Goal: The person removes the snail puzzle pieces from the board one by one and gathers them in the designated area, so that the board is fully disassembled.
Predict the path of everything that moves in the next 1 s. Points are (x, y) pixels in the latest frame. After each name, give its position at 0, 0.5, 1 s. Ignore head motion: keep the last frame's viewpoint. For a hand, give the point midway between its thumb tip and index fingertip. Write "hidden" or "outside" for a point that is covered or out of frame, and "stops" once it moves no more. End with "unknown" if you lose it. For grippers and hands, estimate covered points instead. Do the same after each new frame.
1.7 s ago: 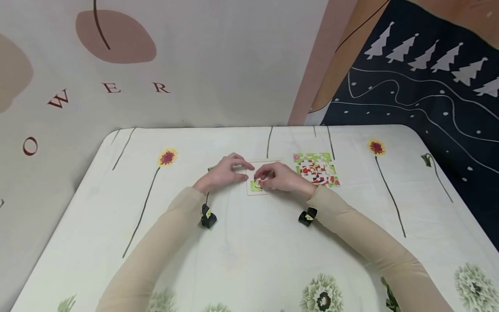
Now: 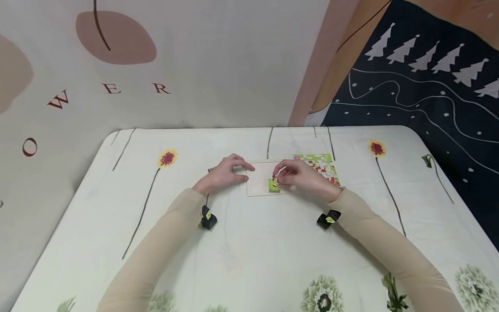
green puzzle piece: (274, 185) (289, 183) hidden
right hand: (270, 177) (285, 175) unknown

